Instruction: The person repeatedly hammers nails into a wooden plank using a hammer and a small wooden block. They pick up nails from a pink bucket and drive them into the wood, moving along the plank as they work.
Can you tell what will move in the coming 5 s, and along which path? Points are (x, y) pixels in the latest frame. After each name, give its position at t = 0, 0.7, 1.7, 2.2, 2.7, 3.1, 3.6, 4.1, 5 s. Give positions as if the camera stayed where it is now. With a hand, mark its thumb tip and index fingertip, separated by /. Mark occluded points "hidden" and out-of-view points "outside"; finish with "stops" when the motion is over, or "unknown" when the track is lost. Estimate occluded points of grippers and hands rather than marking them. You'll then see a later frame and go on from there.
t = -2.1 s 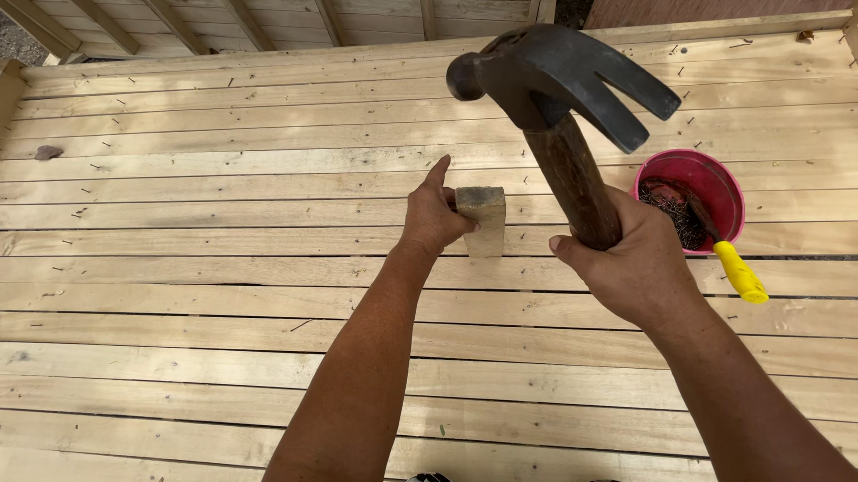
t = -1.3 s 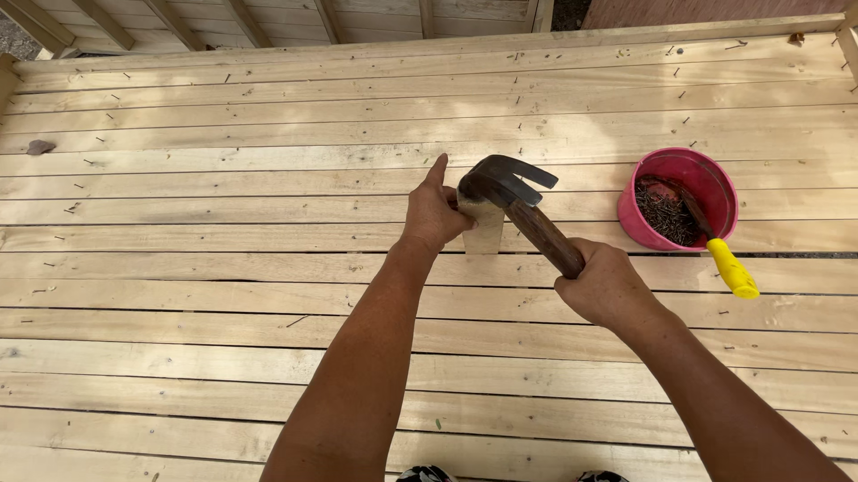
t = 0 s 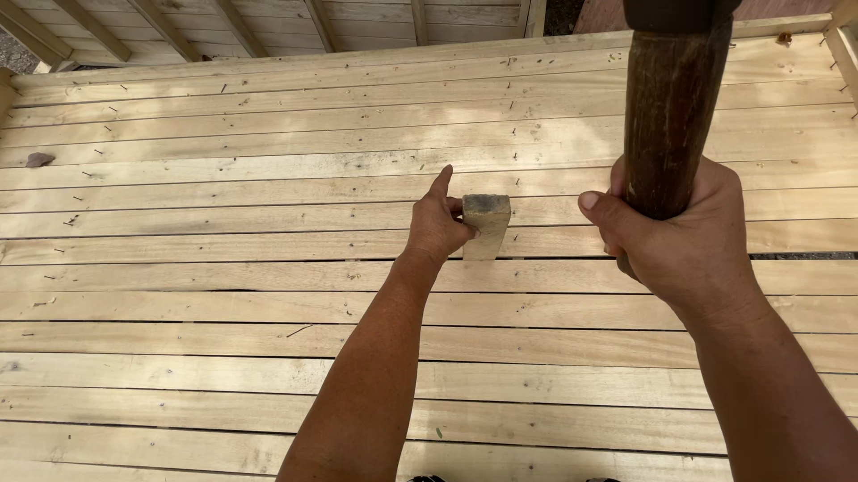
claw hammer with wooden handle: (673, 87) (535, 219) (576, 262) (573, 311) (585, 283) (547, 269) (525, 270) (537, 267) (591, 276)
wedge-shaped wooden block: (485, 222) (483, 231) (486, 227) (498, 219) (501, 213) (507, 211) (510, 210) (505, 210) (475, 226)
left hand: (479, 235)/(448, 167) (475, 236)/(452, 177) (476, 244)/(460, 186) (498, 233)/(484, 202) (524, 213)/(488, 212) (522, 214)/(495, 211) (530, 214)/(503, 208) (531, 213)/(502, 213) (497, 285)/(502, 277)
right hand: (593, 210)/(616, 210) (563, 297)/(569, 273) (580, 328)/(586, 320) (583, 364)/(588, 357) (571, 312)/(575, 313) (530, 275)/(534, 281) (509, 266)/(496, 274) (538, 254)/(519, 249) (611, 263)/(591, 273)

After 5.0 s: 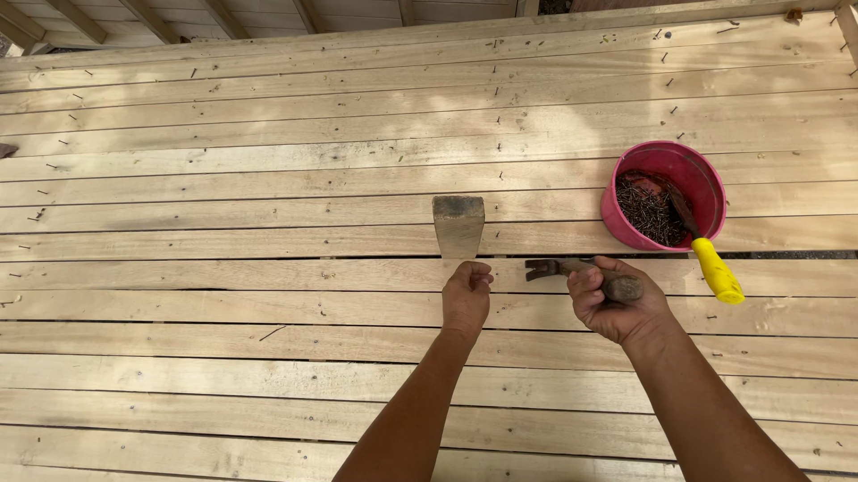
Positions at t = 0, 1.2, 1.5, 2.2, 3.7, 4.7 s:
claw hammer with wooden handle: (579, 272) (560, 298) (565, 304) (563, 304) (554, 312) (569, 304)
left hand: (484, 280)/(489, 272) (482, 273)/(485, 274) (492, 270)/(491, 272) (504, 270)/(502, 269) (500, 279)/(501, 284) (449, 161)/(455, 150)
right hand: (600, 258)/(579, 269) (561, 343)/(586, 340) (567, 345)/(582, 352) (570, 348)/(593, 352) (570, 355)/(575, 350) (575, 353)/(582, 341)

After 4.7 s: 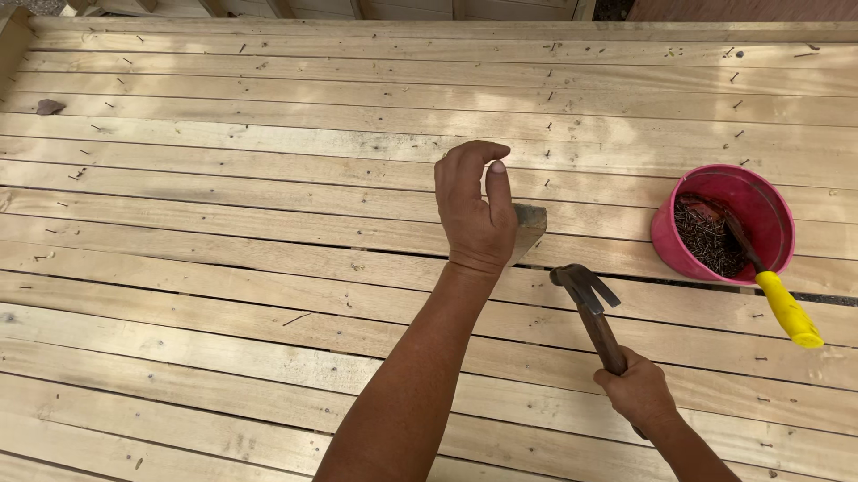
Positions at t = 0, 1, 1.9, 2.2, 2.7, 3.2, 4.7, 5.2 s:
claw hammer with wooden handle: (594, 324) (591, 305) (618, 239) (634, 211) (614, 258) (583, 321) stops
wedge-shaped wooden block: (528, 228) (528, 228) (528, 228) (528, 228) hidden hidden (541, 231) (461, 229)
left hand: (498, 163)/(504, 153) (543, 225)/(527, 242) (513, 128)/(518, 123) (417, 141)/(452, 135) (543, 183)/(528, 213) (537, 204)/(525, 229) (540, 248)/(527, 226) (451, 235)/(446, 212)
right hand: (596, 375)/(604, 363) (578, 355)/(585, 348) (586, 308)/(600, 312) (578, 294)/(590, 296) (591, 329)/(604, 333) (582, 374)/(585, 367) (589, 368)/(589, 365) (590, 370)/(596, 370)

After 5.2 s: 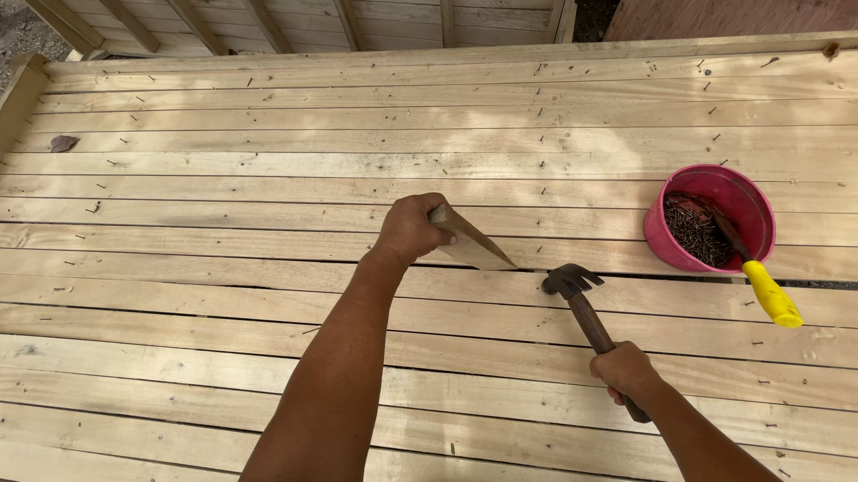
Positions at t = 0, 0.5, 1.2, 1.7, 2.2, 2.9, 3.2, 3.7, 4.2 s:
claw hammer with wooden handle: (586, 317) (586, 316) (582, 316) (576, 313) (574, 315) (573, 316) (572, 307) (559, 236) (565, 242)
wedge-shaped wooden block: (469, 234) (495, 241) (529, 251) (523, 206) (524, 216) (512, 194) (520, 196) (505, 200) (504, 202)
left hand: (456, 245)/(450, 223) (499, 255)/(493, 230) (526, 273)/(524, 250) (548, 217)/(491, 167) (550, 234)/(523, 200) (534, 210)/(515, 189) (538, 219)/(520, 195) (531, 222)/(515, 199) (531, 227)/(516, 202)
right hand: (597, 371)/(604, 371) (596, 371)/(602, 371) (593, 368)/(597, 370) (581, 367)/(588, 366) (580, 370)/(587, 369) (578, 370)/(586, 369) (572, 356)/(581, 357) (563, 306)/(574, 306) (565, 312)/(578, 313)

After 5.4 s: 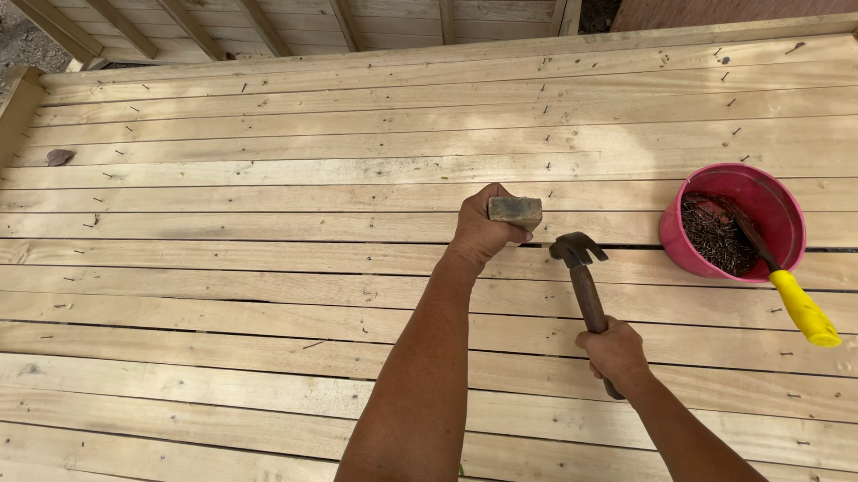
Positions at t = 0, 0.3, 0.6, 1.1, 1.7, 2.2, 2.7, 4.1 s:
claw hammer with wooden handle: (586, 292) (640, 250) (582, 289) (592, 300) (585, 300) (585, 300) (597, 254) (578, 203)
wedge-shaped wooden block: (515, 216) (516, 216) (517, 216) (513, 213) (529, 168) (524, 172) (508, 173) (519, 188)
left hand: (534, 236)/(517, 211) (535, 237)/(517, 212) (536, 237)/(518, 213) (538, 235)/(531, 204) (550, 189)/(543, 156) (543, 186)/(538, 154) (529, 189)/(519, 161) (529, 201)/(529, 175)
right hand: (578, 341)/(585, 344) (586, 298)/(596, 300) (591, 336)/(599, 334) (609, 349)/(608, 347) (595, 352)/(598, 351) (596, 355)/(600, 349) (587, 307)/(597, 310) (590, 271)/(603, 271)

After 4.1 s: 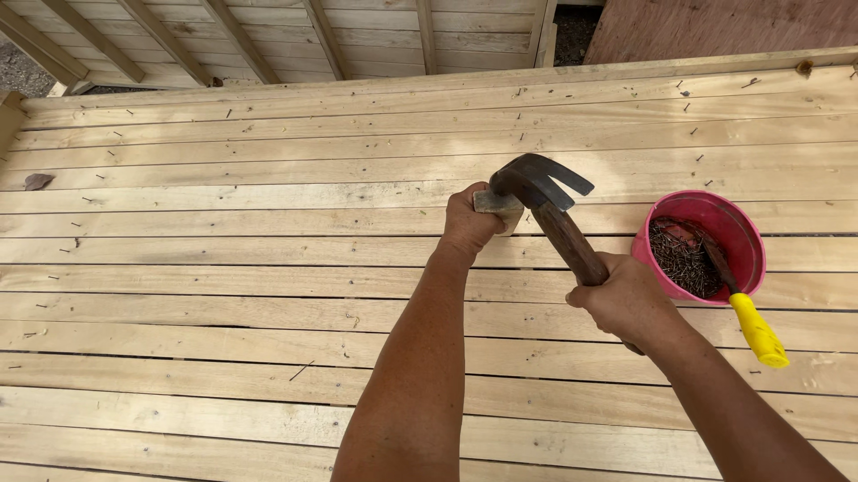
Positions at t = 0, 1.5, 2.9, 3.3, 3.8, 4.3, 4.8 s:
claw hammer with wooden handle: (555, 225) (552, 235) (587, 283) (620, 194) (587, 192) (583, 216) (572, 221)
wedge-shaped wooden block: (500, 210) (497, 215) (520, 194) (499, 205) (504, 207) stops
left hand: (510, 222)/(509, 197) (510, 221)/(509, 198) (516, 207)/(510, 189) (497, 214)/(467, 154) (500, 217)/(475, 158) (503, 216)/(480, 161) (502, 215)/(480, 163)
right hand: (568, 292)/(581, 292) (562, 298)/(573, 295) (577, 341)/(586, 345) (567, 278)/(583, 284) (573, 279)/(592, 285) (586, 294)/(603, 296) (575, 298)/(594, 301)

